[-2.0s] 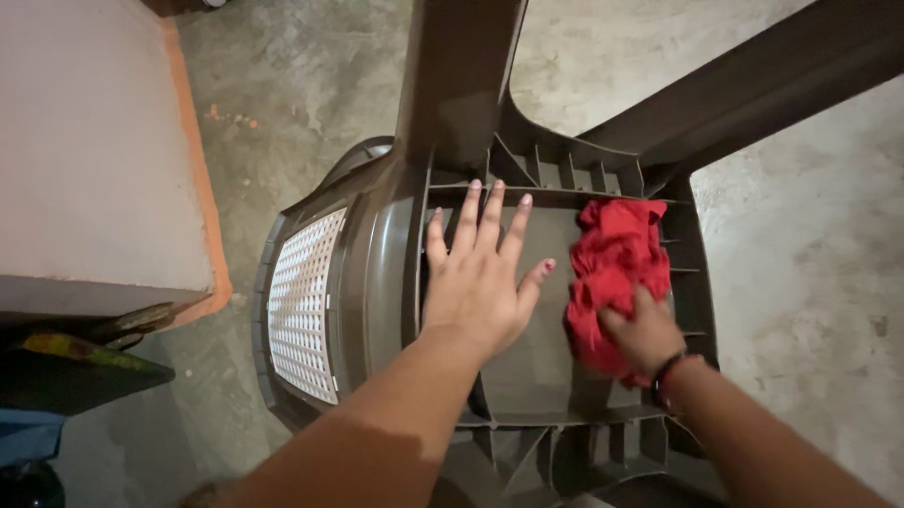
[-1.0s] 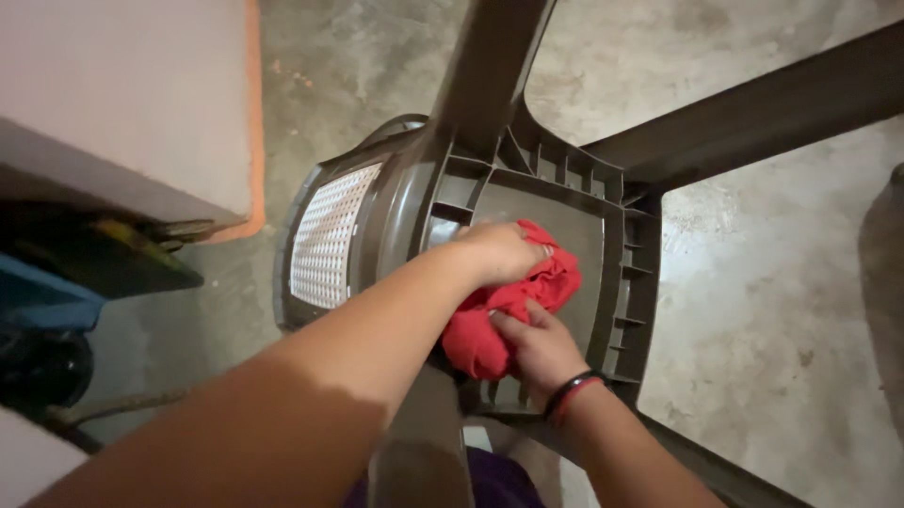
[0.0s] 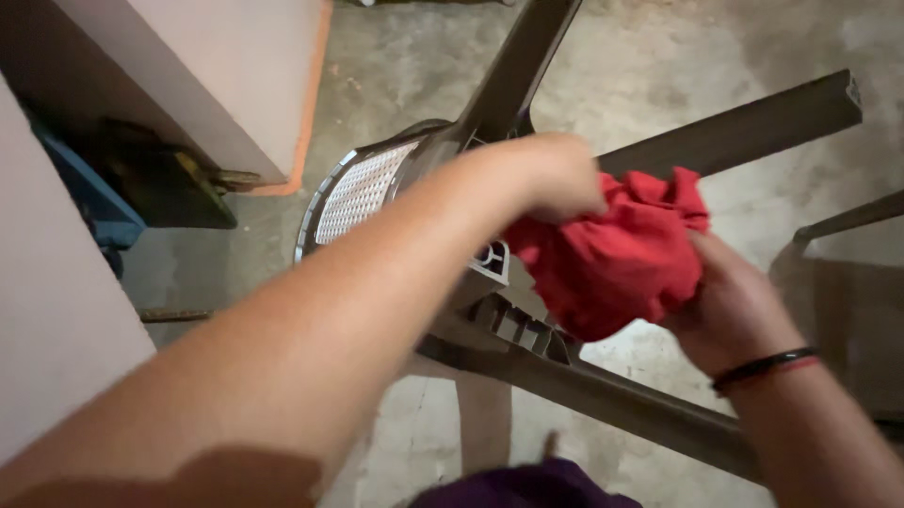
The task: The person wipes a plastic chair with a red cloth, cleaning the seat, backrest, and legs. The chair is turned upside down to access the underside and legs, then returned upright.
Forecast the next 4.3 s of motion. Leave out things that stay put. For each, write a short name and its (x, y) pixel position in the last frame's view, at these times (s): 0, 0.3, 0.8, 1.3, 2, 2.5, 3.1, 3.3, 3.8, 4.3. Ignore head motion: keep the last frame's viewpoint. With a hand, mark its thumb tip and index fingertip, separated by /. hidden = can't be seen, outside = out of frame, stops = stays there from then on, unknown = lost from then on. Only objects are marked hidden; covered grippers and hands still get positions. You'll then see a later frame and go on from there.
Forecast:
red cloth: (616, 251) (740, 295) (773, 460) (748, 453) (725, 436) (783, 408) (807, 398) (766, 424) (721, 427) (683, 405)
left hand: (594, 212)/(569, 217) (676, 310)/(676, 308) (803, 483)/outside (761, 458)/(772, 463) (699, 449)/(678, 466) (728, 366)/(708, 359) (726, 377)/(683, 369) (719, 451)/(688, 436) (764, 475)/(711, 467) (704, 427)/(701, 439)
right hand: (679, 232)/(629, 214) (792, 244)/(755, 255) (773, 438)/(826, 456) (766, 446)/(769, 447) (753, 398)/(737, 401) (781, 341)/(752, 347) (822, 323)/(799, 321) (763, 389)/(786, 352) (723, 410)/(752, 393) (686, 386)/(689, 390)

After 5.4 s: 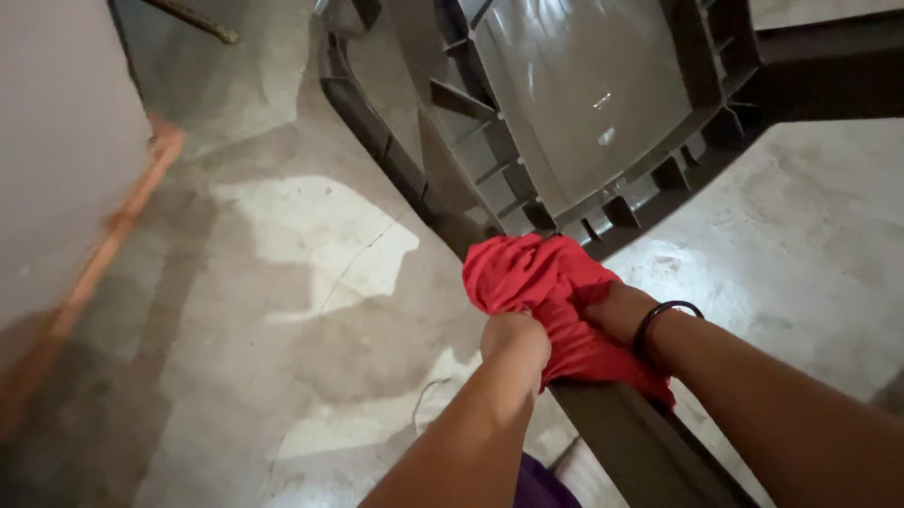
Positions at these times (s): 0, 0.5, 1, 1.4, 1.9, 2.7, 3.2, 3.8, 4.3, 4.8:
red cloth: (559, 310) (556, 321) (551, 306) (592, 339) (679, 426) outside hidden hidden hidden hidden
left hand: (523, 298)/(522, 318) (515, 307)/(519, 328) (511, 297)/(511, 318) (535, 320)/(529, 340) (607, 397)/(595, 429) outside unknown
right hand: (588, 311)/(593, 313) (591, 324)/(587, 325) (580, 309)/(584, 326) (622, 346)/(616, 358) (733, 451)/(710, 468) outside unknown

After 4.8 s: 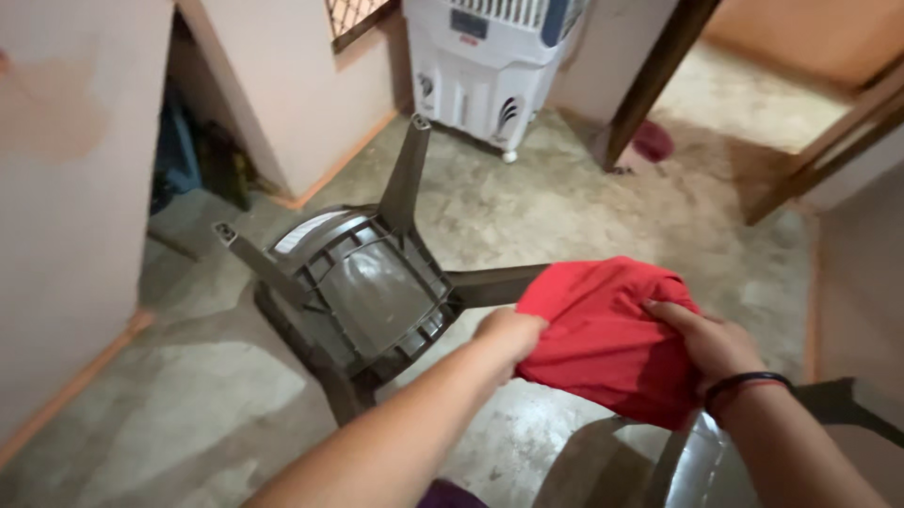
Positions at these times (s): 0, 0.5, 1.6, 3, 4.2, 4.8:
red cloth: (610, 336) (603, 335) (513, 251) (525, 292) (488, 302) (487, 299)
left hand: (548, 316)/(537, 326) (536, 299)/(529, 316) (484, 269)/(486, 281) (526, 309)/(539, 314) (484, 319)/(489, 327) (492, 323)/(496, 331)
right hand: (656, 300)/(657, 314) (638, 295)/(645, 319) (517, 217)/(534, 230) (511, 275)/(528, 279) (478, 285)/(492, 284) (479, 283)/(493, 282)

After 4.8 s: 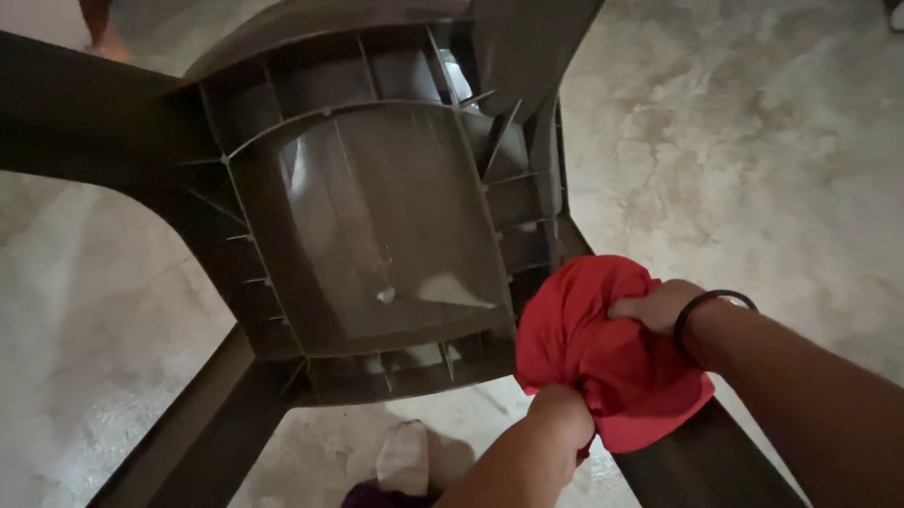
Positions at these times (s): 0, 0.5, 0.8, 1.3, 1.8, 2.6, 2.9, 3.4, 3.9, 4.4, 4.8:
red cloth: (605, 350) (640, 434) outside outside hidden hidden hidden hidden hidden hidden hidden
left hand: (582, 407)/(581, 422) (611, 490)/(608, 503) outside outside unknown
right hand: (610, 313)/(643, 317) (648, 392)/(668, 396) (697, 472)/(720, 475) outside unknown

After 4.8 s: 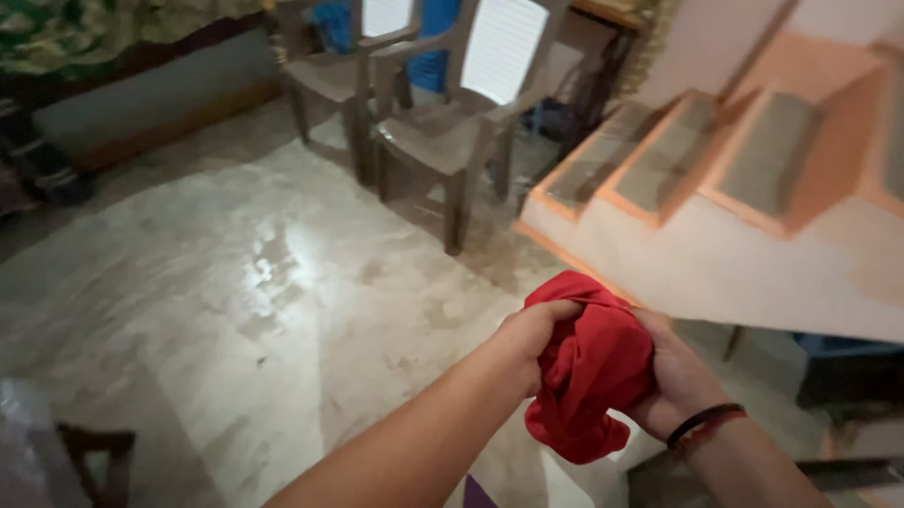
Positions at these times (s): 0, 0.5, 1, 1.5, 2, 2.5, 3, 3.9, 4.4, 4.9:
red cloth: (588, 364) (455, 283) (422, 191) (358, 180) (250, 155) (188, 157) (164, 105) (68, 85) outside outside
left hand: (577, 304)/(592, 311) (427, 237)/(443, 244) (388, 158)/(402, 168) (318, 158)/(336, 166) (211, 134)/(233, 135) (144, 144)/(166, 147) (122, 98)/(141, 100) (22, 79)/(38, 73) outside outside
right hand: (628, 304)/(592, 305) (468, 222)/(445, 235) (418, 139)/(398, 154) (342, 129)/(327, 147) (233, 103)/(218, 126) (161, 113)/(153, 135) (132, 65)/(126, 85) (29, 45)/(27, 68) outside outside

